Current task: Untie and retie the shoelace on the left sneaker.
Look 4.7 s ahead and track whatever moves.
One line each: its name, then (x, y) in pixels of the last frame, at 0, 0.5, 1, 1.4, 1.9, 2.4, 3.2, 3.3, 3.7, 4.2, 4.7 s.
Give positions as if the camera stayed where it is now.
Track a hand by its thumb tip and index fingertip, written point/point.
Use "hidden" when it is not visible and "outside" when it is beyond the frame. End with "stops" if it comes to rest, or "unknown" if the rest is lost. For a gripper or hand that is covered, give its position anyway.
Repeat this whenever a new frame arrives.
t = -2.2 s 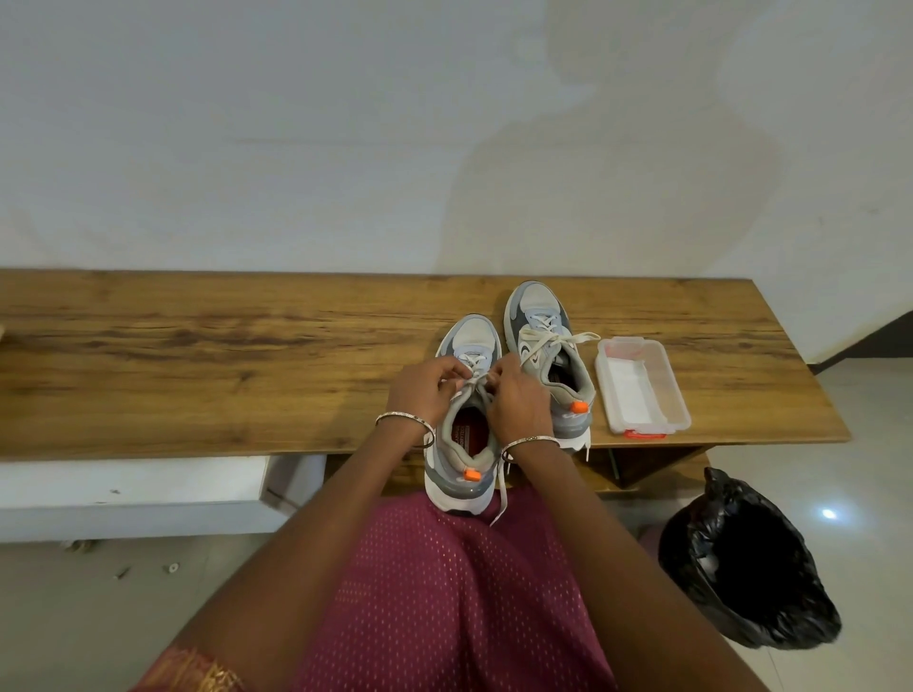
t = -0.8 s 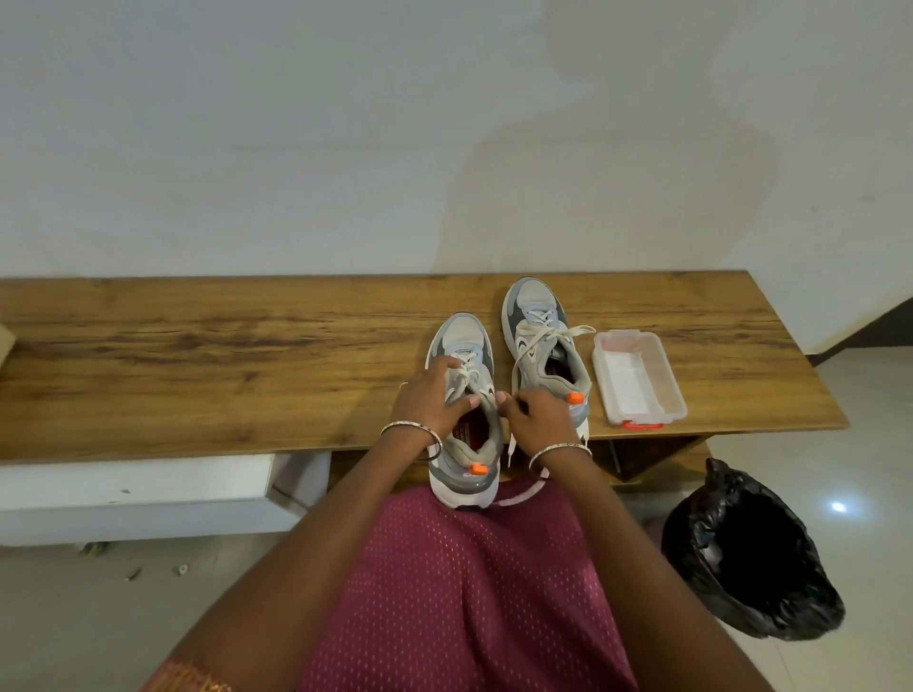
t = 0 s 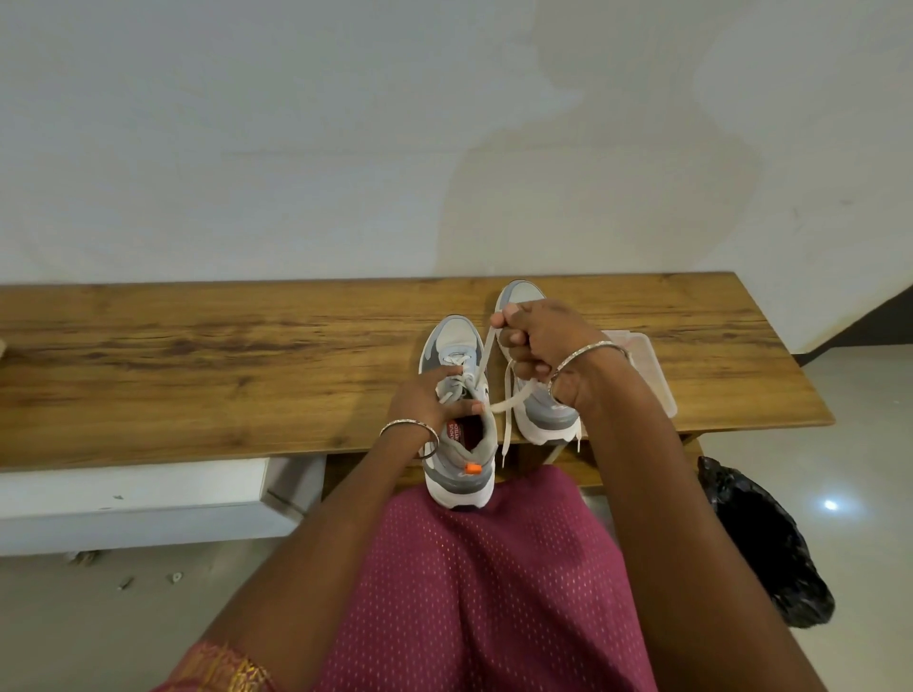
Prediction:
white shoelace: (484, 360) (482, 356) (454, 378) (460, 345) (465, 322) (449, 299) (426, 310) (419, 314) (444, 419) (492, 341) (494, 356)
left hand: (483, 404)/(463, 370) (478, 403)/(465, 374) (452, 368)/(423, 393) (467, 277)/(470, 306) (459, 241)/(471, 276) (451, 180)/(456, 235) (357, 58)/(433, 75) (340, 49)/(420, 49) (438, 253)/(463, 212) (476, 340)/(494, 312) (486, 347)/(487, 333)
right hand: (508, 311)/(492, 328) (504, 305)/(494, 320) (449, 393)/(488, 408) (432, 413)/(487, 399) (445, 411)/(483, 402) (443, 408)/(477, 418) (568, 261)/(525, 269) (573, 264)/(522, 254) (544, 281)/(519, 271) (511, 316)/(501, 323) (497, 343)/(480, 354)

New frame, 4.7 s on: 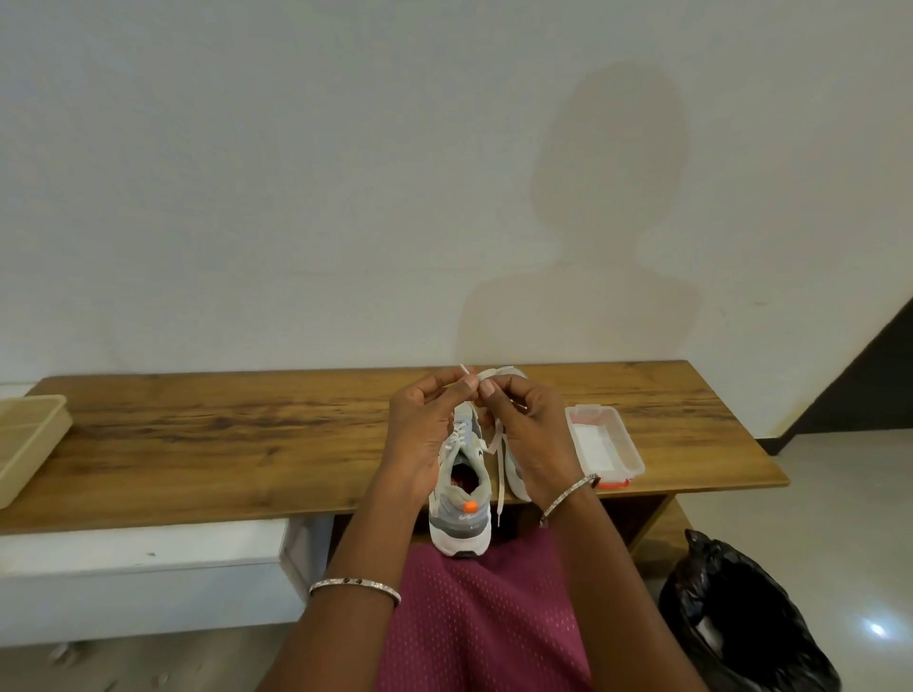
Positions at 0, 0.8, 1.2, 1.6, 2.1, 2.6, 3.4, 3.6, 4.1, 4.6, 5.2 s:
white shoelace: (482, 392) (472, 401) (467, 407) (467, 377) (455, 415) (458, 406) (463, 440) stops
left hand: (476, 385)/(477, 377) (461, 386)/(454, 388) (455, 385)/(449, 386) (451, 364)/(444, 376) (402, 367)/(398, 369) (445, 373)/(447, 398) (438, 436)/(433, 435) (427, 436)/(419, 443) (429, 440)/(426, 442) (447, 446)/(446, 447) (437, 447)/(438, 450)
right hand: (484, 383)/(472, 393) (479, 376)/(483, 398) (463, 411)/(471, 407) (500, 373)/(487, 395) (616, 371)/(618, 382) (542, 362)/(534, 378) (550, 441)/(559, 454) (553, 442)/(564, 461) (517, 450)/(537, 446) (475, 451)/(482, 454) (485, 449)/(487, 455)

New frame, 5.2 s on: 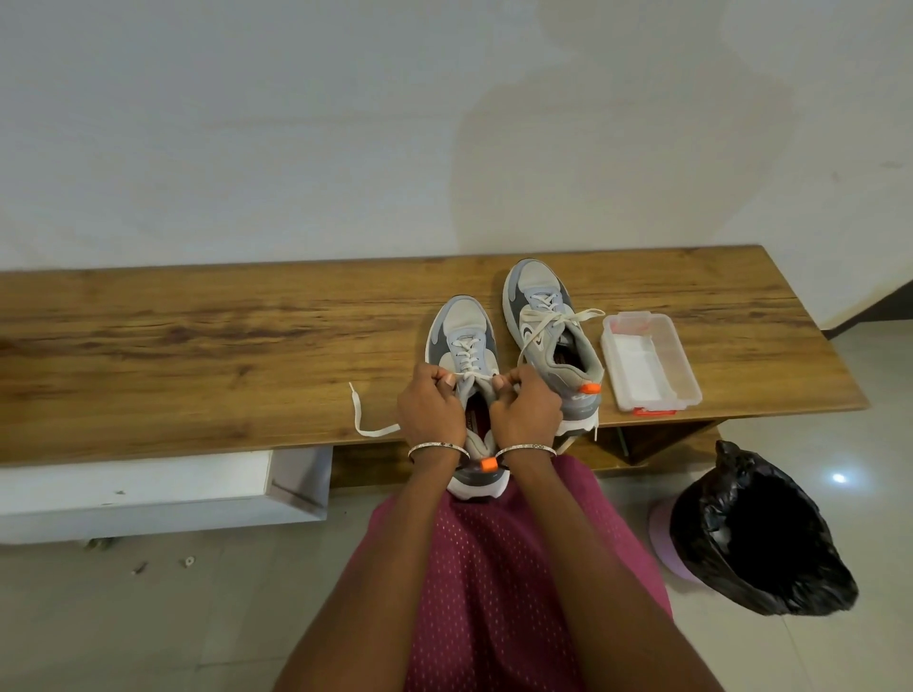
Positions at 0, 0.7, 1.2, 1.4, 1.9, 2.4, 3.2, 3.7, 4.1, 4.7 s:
white shoelace: (472, 375) (471, 369) (474, 356) (474, 356) (476, 349) (479, 348) (477, 355) (478, 351) (472, 354) (472, 360)
left hand: (442, 375)/(444, 378) (450, 355)/(453, 377) (461, 345)/(477, 354) (459, 346)/(476, 355) (466, 347)/(480, 353) (468, 347)/(475, 353) (478, 344)/(453, 343) (489, 351)/(485, 353) (485, 345)/(471, 351) (475, 361)/(473, 360)
right hand: (504, 379)/(506, 385) (492, 377)/(513, 383) (502, 334)/(484, 353) (501, 335)/(486, 354) (500, 334)/(480, 341) (492, 348)/(481, 338) (491, 348)/(487, 350) (487, 353)/(485, 352) (492, 344)/(473, 361) (479, 347)/(476, 361)

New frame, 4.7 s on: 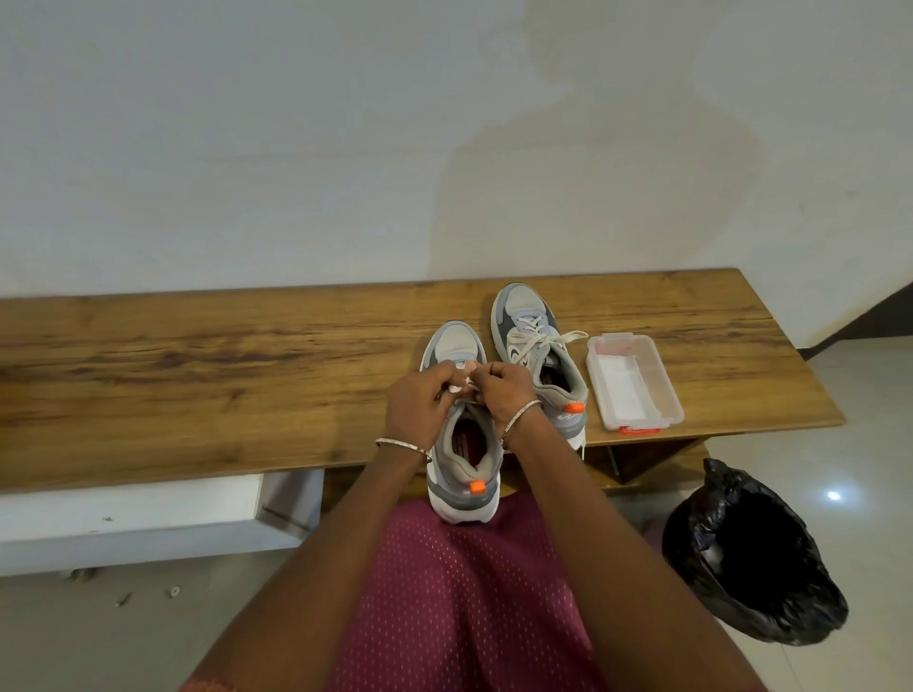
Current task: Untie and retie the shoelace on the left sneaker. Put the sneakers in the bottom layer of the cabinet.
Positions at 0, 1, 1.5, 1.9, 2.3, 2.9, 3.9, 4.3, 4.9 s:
grey and white sneaker (left foot): (462, 424) (462, 424) (462, 424) (462, 424) (462, 424) (461, 432) (462, 358) (442, 328) (400, 391)
grey and white sneaker (right foot): (542, 364) (542, 364) (542, 364) (542, 364) (542, 364) (546, 381) (532, 355) (526, 331) (493, 395)
white shoelace: (462, 381) (461, 383) (460, 396) (461, 394) (461, 381) (449, 363) stops
left hand: (463, 383)/(460, 382) (463, 377)/(459, 384) (430, 380)/(434, 389) (426, 382)/(433, 394) (437, 401)/(416, 400) (509, 509)/(481, 460) (491, 412)/(483, 382) (467, 373)/(459, 343) (424, 445)/(406, 414)
right hand: (467, 368)/(464, 382) (475, 388)/(468, 403) (496, 399)/(483, 391) (498, 405)/(496, 412) (505, 413)/(500, 437) (538, 470)/(536, 479) (547, 405)/(550, 396) (540, 379)/(552, 374) (523, 447)/(524, 438)

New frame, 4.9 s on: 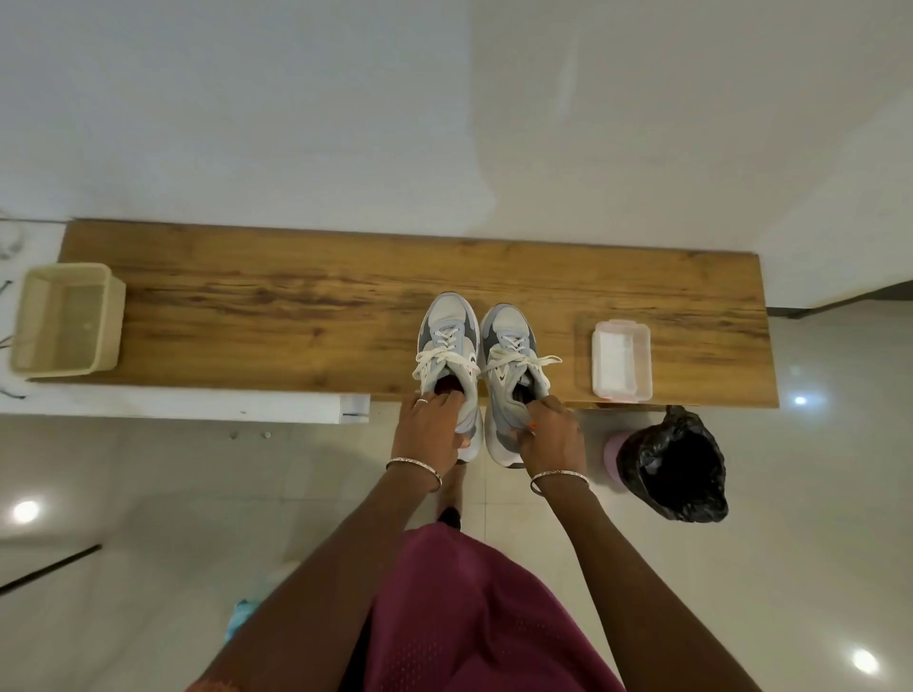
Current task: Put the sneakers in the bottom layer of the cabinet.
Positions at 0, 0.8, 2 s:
grey and white sneaker (left foot): (449, 375) (466, 495) (467, 365)
grey and white sneaker (right foot): (514, 381) (521, 498) (508, 361)
left hand: (467, 433)/(457, 411) (485, 553)/(476, 528) (467, 405)/(470, 386)
right hand: (528, 438)/(529, 431) (525, 549)/(533, 540) (500, 400)/(509, 391)

